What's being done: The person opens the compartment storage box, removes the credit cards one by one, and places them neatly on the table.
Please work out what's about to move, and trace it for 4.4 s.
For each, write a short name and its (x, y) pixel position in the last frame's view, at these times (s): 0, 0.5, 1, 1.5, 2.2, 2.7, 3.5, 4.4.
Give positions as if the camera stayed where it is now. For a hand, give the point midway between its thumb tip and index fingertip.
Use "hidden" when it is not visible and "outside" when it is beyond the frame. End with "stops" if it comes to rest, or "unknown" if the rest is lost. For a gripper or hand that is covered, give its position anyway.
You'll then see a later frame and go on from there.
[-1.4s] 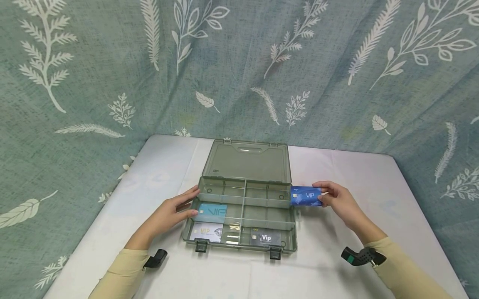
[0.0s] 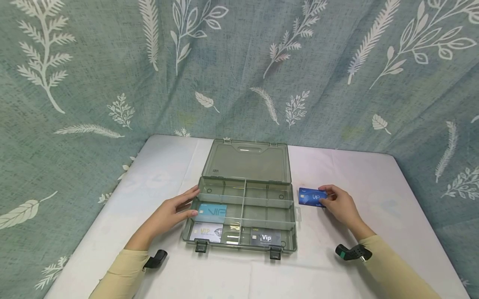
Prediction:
right hand: (310, 194) (310, 195) (310, 194) (312, 194) (306, 197) (298, 201) (284, 212) (273, 228)

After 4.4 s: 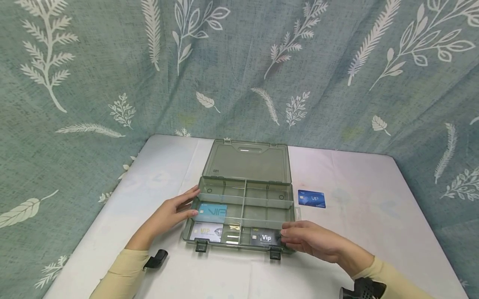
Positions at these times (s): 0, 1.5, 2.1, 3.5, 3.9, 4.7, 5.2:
black VIP card: (266, 238) (256, 237) (256, 234) (249, 232) (248, 233) (251, 234) (257, 232)
right hand: (273, 228) (262, 228) (263, 224) (245, 222) (240, 225) (246, 226) (255, 224)

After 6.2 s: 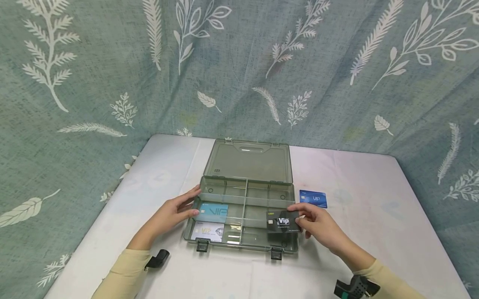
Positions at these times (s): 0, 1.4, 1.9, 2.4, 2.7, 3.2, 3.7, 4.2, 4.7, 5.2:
black VIP card: (283, 221) (317, 213) (332, 209) (342, 205) stops
right hand: (282, 215) (316, 206) (332, 204) (343, 199) (343, 198) (337, 198) (336, 198) (338, 198) (342, 199) (335, 205)

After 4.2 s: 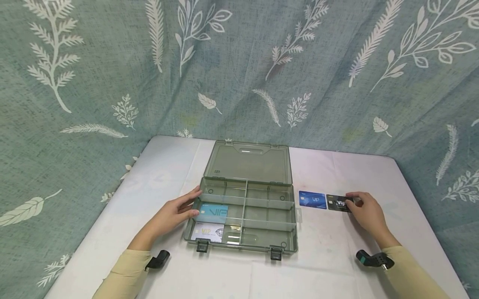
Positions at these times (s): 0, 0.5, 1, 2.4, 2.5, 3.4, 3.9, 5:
right hand: (338, 199) (341, 200) (335, 206) (304, 214) (301, 214) (276, 213) (261, 212) (226, 201)

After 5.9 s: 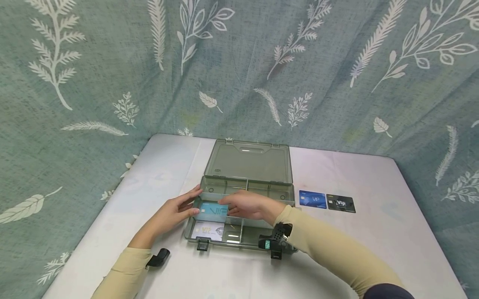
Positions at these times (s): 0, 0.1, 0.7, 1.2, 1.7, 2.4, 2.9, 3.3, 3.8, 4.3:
right hand: (211, 202) (210, 202) (211, 203) (212, 196) (209, 192) (200, 197) (198, 198) (200, 199) (203, 200) (210, 199)

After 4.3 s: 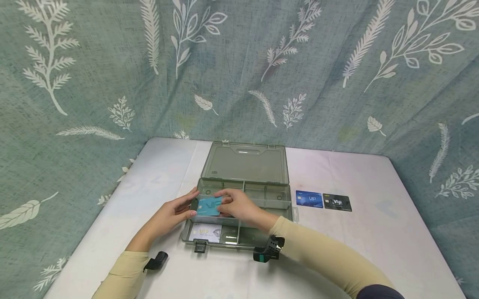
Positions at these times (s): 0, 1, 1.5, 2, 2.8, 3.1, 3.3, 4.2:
turquoise VIP card: (210, 206) (221, 206) (232, 206) (245, 204) (268, 205) (277, 206) (284, 206) (312, 208)
right hand: (206, 201) (220, 201) (231, 200) (244, 199) (268, 200) (277, 201) (283, 202) (311, 203)

